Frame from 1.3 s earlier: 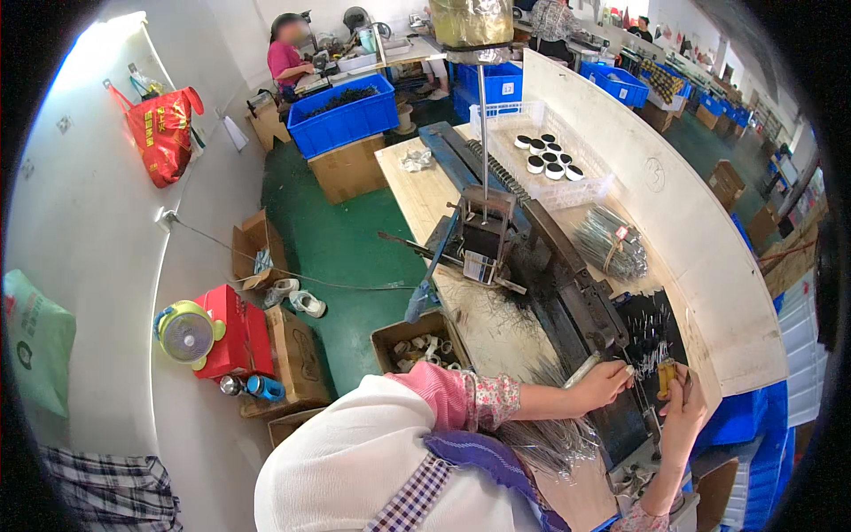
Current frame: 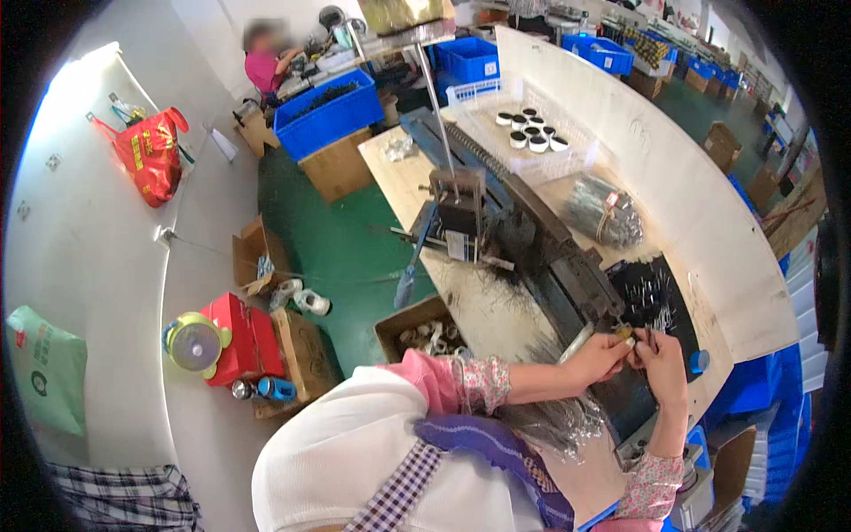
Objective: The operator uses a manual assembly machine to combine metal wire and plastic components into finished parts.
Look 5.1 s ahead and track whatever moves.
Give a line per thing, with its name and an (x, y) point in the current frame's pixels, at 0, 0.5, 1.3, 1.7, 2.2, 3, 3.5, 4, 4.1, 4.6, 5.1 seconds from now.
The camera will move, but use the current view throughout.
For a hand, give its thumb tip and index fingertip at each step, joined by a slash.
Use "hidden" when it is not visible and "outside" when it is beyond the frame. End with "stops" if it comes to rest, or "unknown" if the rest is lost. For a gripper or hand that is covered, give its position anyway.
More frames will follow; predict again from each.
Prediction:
yellow grooved block: (624, 334) (636, 338) (620, 336) (625, 324) (620, 336) (625, 332) (628, 334) (629, 332) (629, 339) (606, 368) (606, 368)
small flat gray metal plate: (650, 340) (662, 343) (628, 329) (628, 329) (627, 330) (633, 330) (662, 321) hidden hidden hidden hidden
left hand: (631, 342)/(629, 363) (632, 335)/(645, 350) (599, 303)/(637, 339) (597, 303)/(632, 338) (592, 307)/(627, 340) (595, 298)/(628, 333) (594, 298)/(626, 334) (608, 293)/(627, 333) (611, 302)/(626, 335) (535, 366)/(551, 349) (419, 285)/(401, 249)
right hand: (642, 344)/(634, 335) (648, 345)/(643, 333) (640, 340)/(639, 331) (633, 352)/(632, 339) (638, 340)/(638, 333) (645, 341)/(645, 336) (657, 342)/(660, 334) (636, 357)/(642, 343) (629, 377)/(636, 361) (598, 433)/(606, 428) (673, 456)/(675, 449)

